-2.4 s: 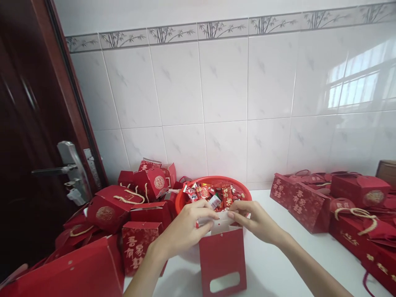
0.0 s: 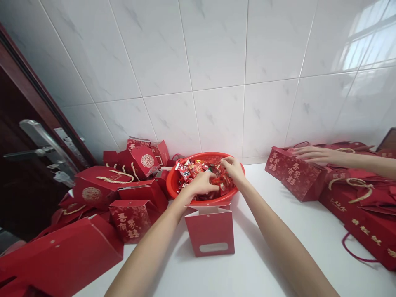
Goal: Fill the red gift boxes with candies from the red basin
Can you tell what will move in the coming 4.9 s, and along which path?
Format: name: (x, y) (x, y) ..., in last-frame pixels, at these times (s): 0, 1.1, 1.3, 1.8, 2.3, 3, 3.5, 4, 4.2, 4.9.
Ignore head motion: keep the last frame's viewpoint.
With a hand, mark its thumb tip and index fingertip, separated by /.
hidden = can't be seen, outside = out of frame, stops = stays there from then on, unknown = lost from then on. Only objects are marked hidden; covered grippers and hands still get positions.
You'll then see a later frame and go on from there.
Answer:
handful of red wrapped candies: hidden (220, 164) (217, 165) (218, 159) (224, 157) (225, 156) (225, 157) (223, 160) stops
left hand: (216, 189)/(217, 187) (220, 173)/(220, 173) (220, 172)/(219, 174) (215, 165)/(213, 168) (213, 180)/(215, 179) (214, 189)/(217, 189) (212, 189)/(218, 179) (209, 166)/(207, 156) (211, 168)/(208, 156) (208, 163)/(206, 163)
right hand: (221, 161)/(219, 162) (212, 167)/(217, 165) (210, 167)/(216, 166) (214, 161)/(216, 161) (220, 158)/(221, 156) (223, 157)/(222, 157) (222, 158)/(222, 157) (219, 160)/(219, 160) stops

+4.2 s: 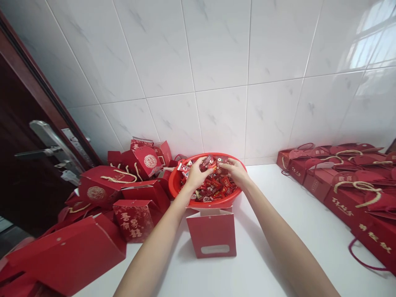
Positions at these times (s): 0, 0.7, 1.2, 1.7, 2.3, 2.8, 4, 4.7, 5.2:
left hand: (213, 168)/(210, 157) (209, 164)/(208, 164) (215, 170)/(211, 162) (206, 165)/(203, 156) (216, 170)/(215, 158) (212, 197)/(217, 187) (212, 168)/(205, 157) (208, 168)/(208, 166) (212, 165)/(211, 163)
right hand: (218, 163)/(219, 162) (220, 163)/(222, 160) (218, 165)/(220, 161) (210, 168)/(214, 171) (213, 166)/(214, 164) (219, 167)/(224, 160) (220, 160)/(223, 159) (218, 164)/(219, 161) (220, 162)/(223, 157)

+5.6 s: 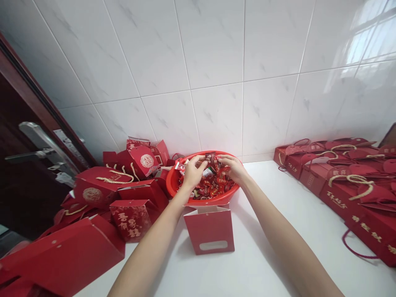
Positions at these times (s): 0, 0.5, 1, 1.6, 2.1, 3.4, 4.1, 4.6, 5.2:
handful of red wrapped candies: (216, 162) (220, 166) (223, 163) (224, 164) (225, 162) stops
left hand: (207, 161)/(209, 158) (204, 163)/(210, 163) (217, 197)/(216, 198) (212, 200)/(216, 200) (207, 166)/(204, 161) (212, 198)/(213, 199) (210, 174)/(214, 171) (212, 194)/(221, 187) (210, 168)/(211, 166)
right hand: (217, 160)/(217, 158) (215, 158)/(216, 159) (218, 155)/(222, 156) (220, 155)/(222, 155) (221, 153)/(224, 155) (224, 150)/(226, 154) stops

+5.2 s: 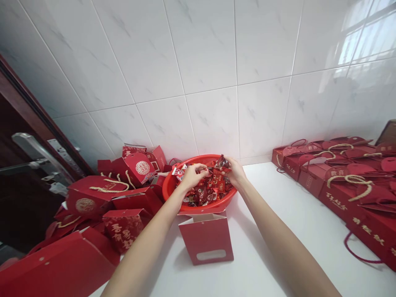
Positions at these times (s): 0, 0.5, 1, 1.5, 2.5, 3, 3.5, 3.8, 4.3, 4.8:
plain red gift box with window: (207, 239) (207, 239) (207, 239) (207, 239) (207, 239) (207, 239) (213, 233) (214, 234) (216, 235) (217, 237)
handful of red wrapped candies: (223, 164) (223, 165) (220, 166) (218, 168) (211, 172) (211, 162) (208, 182) (210, 188) (206, 204) (206, 187)
left hand: (207, 172)/(208, 170) (216, 192)/(209, 195) (207, 162)/(207, 163) (204, 167)/(205, 164) (203, 170)/(204, 177) (187, 227)/(194, 227) (196, 206)/(203, 203) (203, 204)/(207, 208) (204, 224)/(213, 206) (205, 227)/(214, 202)
right hand: (221, 155)/(224, 158) (221, 155)/(224, 159) (215, 158)/(216, 162) (214, 160)/(218, 163) (207, 167)/(210, 170) (210, 153)/(214, 159) (202, 185)/(212, 188) (207, 187)/(220, 192) (206, 199)/(220, 198) (196, 197)/(217, 196)

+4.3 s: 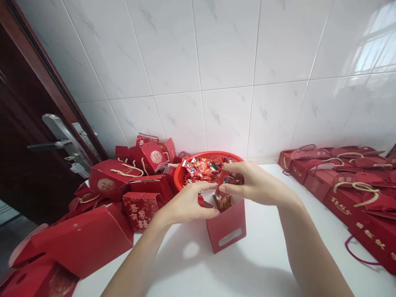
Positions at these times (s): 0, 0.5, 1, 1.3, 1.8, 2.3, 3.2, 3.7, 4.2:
plain red gift box with window: (225, 223) (226, 224) (227, 224) (227, 224) (219, 204) (219, 201) (273, 163) (277, 163) (277, 162)
handful of red wrapped candies: (223, 191) (223, 177) hidden hidden hidden hidden hidden hidden hidden
left hand: (217, 210)/(225, 196) (217, 213)/(225, 193) (219, 211)/(228, 198) (218, 212)/(225, 191) (206, 179)/(206, 175) (203, 171)/(202, 163) (211, 182)/(215, 174) (208, 183)/(212, 183) (150, 180)/(156, 179)
right hand: (223, 187)/(236, 187) (214, 185)/(232, 186) (219, 189)/(216, 191) (217, 180)/(215, 183) (228, 188)/(224, 181) (225, 165)/(228, 173) (282, 145)/(281, 147) (278, 158)/(283, 151) (272, 144)/(280, 137)

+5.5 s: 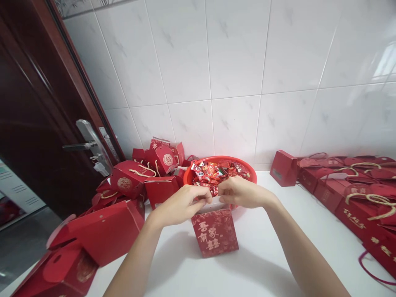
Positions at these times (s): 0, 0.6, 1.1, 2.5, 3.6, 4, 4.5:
red floral gift box with gold characters: (215, 230) (214, 235) (217, 239) (222, 236) stops
dark red candy packet: hidden hidden hidden (243, 156) (237, 165) (231, 175) (232, 172)
left hand: (208, 200)/(212, 207) (210, 231)/(216, 209) (214, 245)/(223, 224) (227, 183)/(231, 182) (222, 169)/(223, 168) (218, 175)/(226, 174) (219, 175)/(229, 171)
right hand: (223, 199)/(230, 203) (231, 173)/(229, 176) (228, 191)/(226, 196) (244, 148)/(246, 152) (233, 158)/(236, 161) (225, 166)/(227, 166) (226, 166)/(228, 165)

